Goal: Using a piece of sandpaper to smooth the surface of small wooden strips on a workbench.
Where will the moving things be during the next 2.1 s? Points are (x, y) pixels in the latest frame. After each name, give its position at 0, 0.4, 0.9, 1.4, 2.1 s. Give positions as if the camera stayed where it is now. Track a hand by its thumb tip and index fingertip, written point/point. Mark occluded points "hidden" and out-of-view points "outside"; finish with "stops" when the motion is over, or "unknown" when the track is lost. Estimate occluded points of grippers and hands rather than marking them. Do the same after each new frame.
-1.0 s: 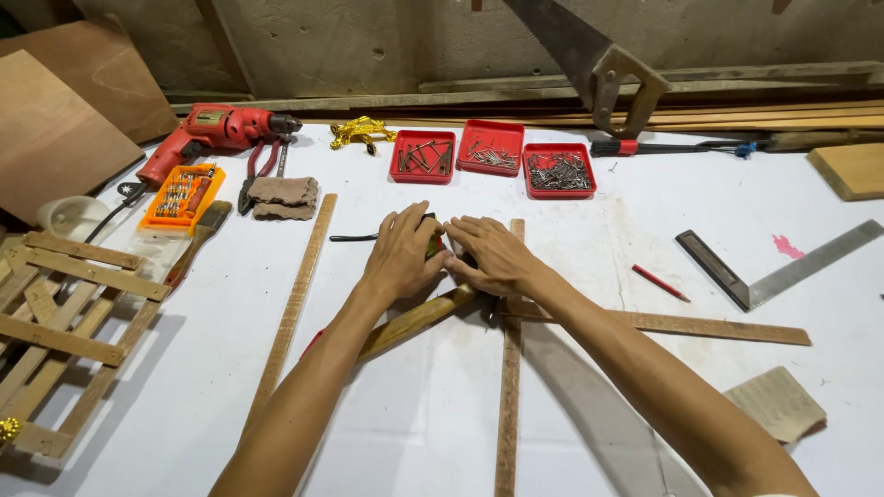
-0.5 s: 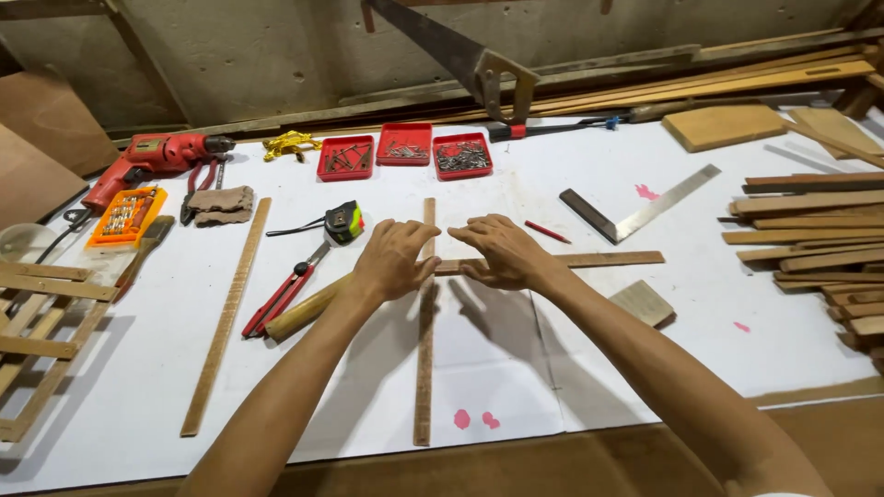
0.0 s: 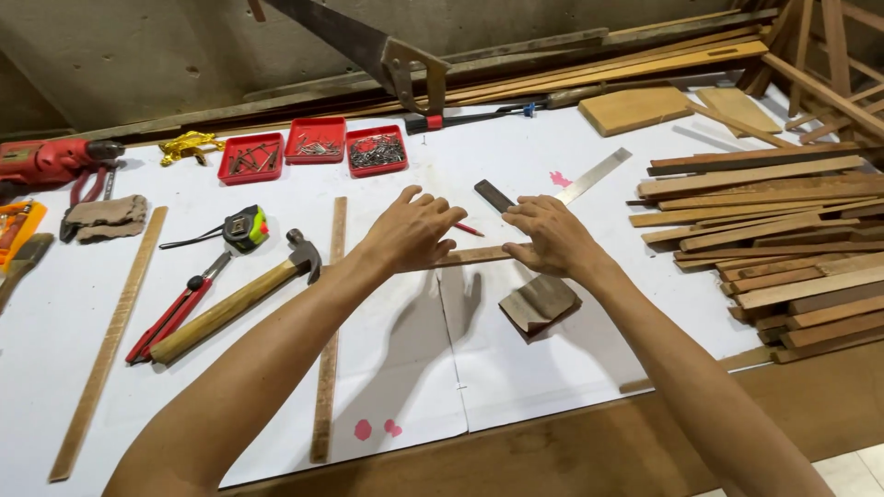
steel try square with black handle: (572, 191) (572, 191) (573, 196) (576, 169) (462, 188)
left hand: (448, 246)/(458, 215) (492, 220)/(500, 194) (508, 213)/(517, 199) (513, 210)/(515, 192) (447, 211)/(457, 214)
right hand: (505, 249)/(508, 218) (530, 230)/(533, 203) (518, 216)/(533, 208) (528, 214)/(538, 200) (453, 275)/(450, 252)

